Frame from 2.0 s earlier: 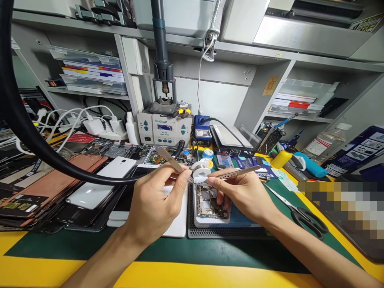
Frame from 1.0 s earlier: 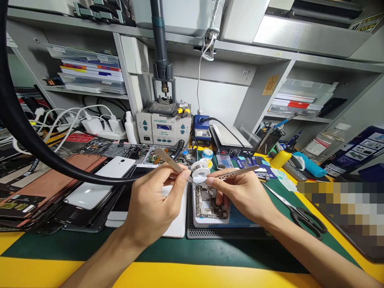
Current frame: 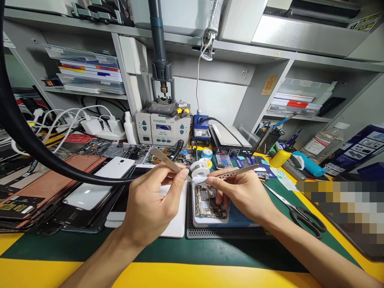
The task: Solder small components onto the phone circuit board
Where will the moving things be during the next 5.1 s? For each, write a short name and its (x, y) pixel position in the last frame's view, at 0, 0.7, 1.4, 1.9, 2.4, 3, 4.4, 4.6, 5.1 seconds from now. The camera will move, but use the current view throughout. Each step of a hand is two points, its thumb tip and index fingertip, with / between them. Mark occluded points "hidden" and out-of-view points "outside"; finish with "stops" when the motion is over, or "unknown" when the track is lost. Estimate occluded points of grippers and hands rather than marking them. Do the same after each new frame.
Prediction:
straight metal tweezers: (171, 165) (164, 166) (160, 167) (158, 163) (182, 157) (204, 151) (203, 153) stops
curved perforated metal tweezers: (229, 174) (251, 164) (248, 172) (272, 153) (267, 157) (272, 154) (263, 166) stops
left hand: (185, 174)/(186, 172) (179, 175)/(181, 170) (178, 175)/(176, 171) (173, 168)/(172, 166) unknown
right hand: (206, 176)/(206, 182) (231, 169)/(231, 182) (233, 181)/(240, 189) (249, 154)/(254, 164) (247, 153)/(250, 169) (254, 156)/(252, 164) (239, 167)/(237, 177) (238, 167)/(235, 177) (238, 169)/(237, 180)

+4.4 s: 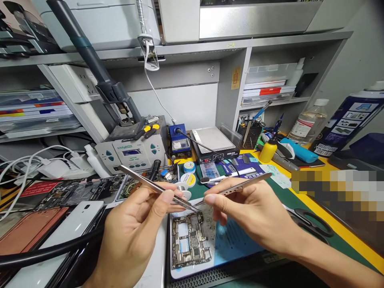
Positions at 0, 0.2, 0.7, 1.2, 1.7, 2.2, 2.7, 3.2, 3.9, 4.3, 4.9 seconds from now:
straight metal tweezers: (160, 189) (158, 188) (157, 188) (149, 182) (155, 185) (159, 185) (164, 192) (153, 185) (157, 188) (154, 191) (140, 185)
curved perforated metal tweezers: (234, 188) (234, 189) (234, 186) (238, 177) (233, 177) (228, 184) (227, 189) (230, 179) (225, 192) (225, 193) (230, 184)
left hand: (173, 192)/(177, 190) (169, 190)/(173, 189) (170, 190)/(172, 188) (157, 184)/(160, 179) (163, 186)/(167, 184) (168, 185)/(174, 188) (171, 188)/(178, 192) (159, 179)/(165, 182) (168, 191)/(175, 188) (170, 196)/(179, 198) (155, 184)/(162, 185)
right hand: (205, 197)/(207, 209) (204, 197)/(207, 208) (208, 197)/(211, 209) (213, 185)/(217, 198) (212, 186)/(216, 198) (207, 197)/(209, 205) (207, 203)/(213, 210) (213, 185)/(215, 200) (206, 206)/(207, 210) (203, 206)/(206, 213) (214, 194)/(213, 194)

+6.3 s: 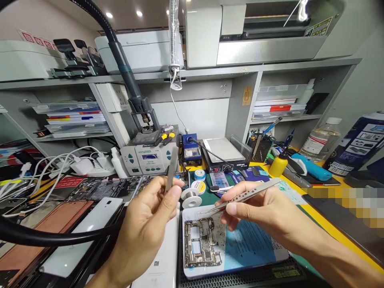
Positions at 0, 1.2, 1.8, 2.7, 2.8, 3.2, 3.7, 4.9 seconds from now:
straight metal tweezers: (171, 174) (187, 204) (183, 202) (184, 198) (184, 198) (185, 199) (184, 198) (187, 203)
left hand: (179, 188)/(182, 185) (207, 219)/(204, 222) (208, 210)/(203, 227) (207, 211)/(202, 225) (206, 210)/(201, 225) (208, 210)/(201, 223) (203, 212)/(202, 219) (208, 214)/(204, 218)
right hand: (227, 206)/(224, 204) (232, 205)/(227, 198) (227, 204)/(221, 196) (224, 205)/(218, 198) (223, 207)/(219, 198) (223, 206)/(218, 199) (220, 200)/(217, 197) (221, 194)/(219, 199)

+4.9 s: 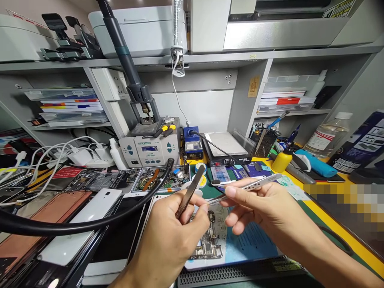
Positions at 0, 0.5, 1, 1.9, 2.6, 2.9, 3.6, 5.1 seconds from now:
straight metal tweezers: (188, 196) (191, 196) (185, 193) (186, 193) (183, 190) (185, 191) (184, 192) (187, 194)
curved perforated metal tweezers: (245, 189) (244, 188) (245, 188) (246, 191) (243, 196) (247, 198) (248, 197) (248, 194)
left hand: (210, 208)/(205, 212) (210, 209)/(207, 210) (209, 205)/(203, 211) (210, 204)/(207, 215) (201, 202)/(201, 212) (207, 207)/(203, 218) (207, 209)/(201, 218) (210, 207)/(205, 218)
right hand: (225, 188)/(222, 193) (225, 186)/(225, 194) (225, 183)/(227, 197) (227, 192)/(230, 200) (233, 208)/(229, 200) (231, 211)/(227, 201) (230, 206)/(227, 201) (231, 203)/(229, 197)

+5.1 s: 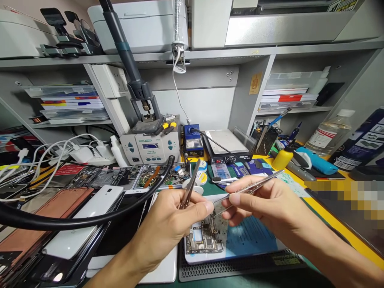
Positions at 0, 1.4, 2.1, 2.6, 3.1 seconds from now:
straight metal tweezers: (189, 190) hidden (159, 174) (147, 180) (148, 203)
curved perforated metal tweezers: (250, 190) (271, 159) (264, 166) (258, 175) (251, 187)
right hand: (233, 199)/(230, 193) (251, 155)/(241, 156) (241, 163)/(232, 165) (238, 168)/(246, 185) (231, 188)/(248, 209)

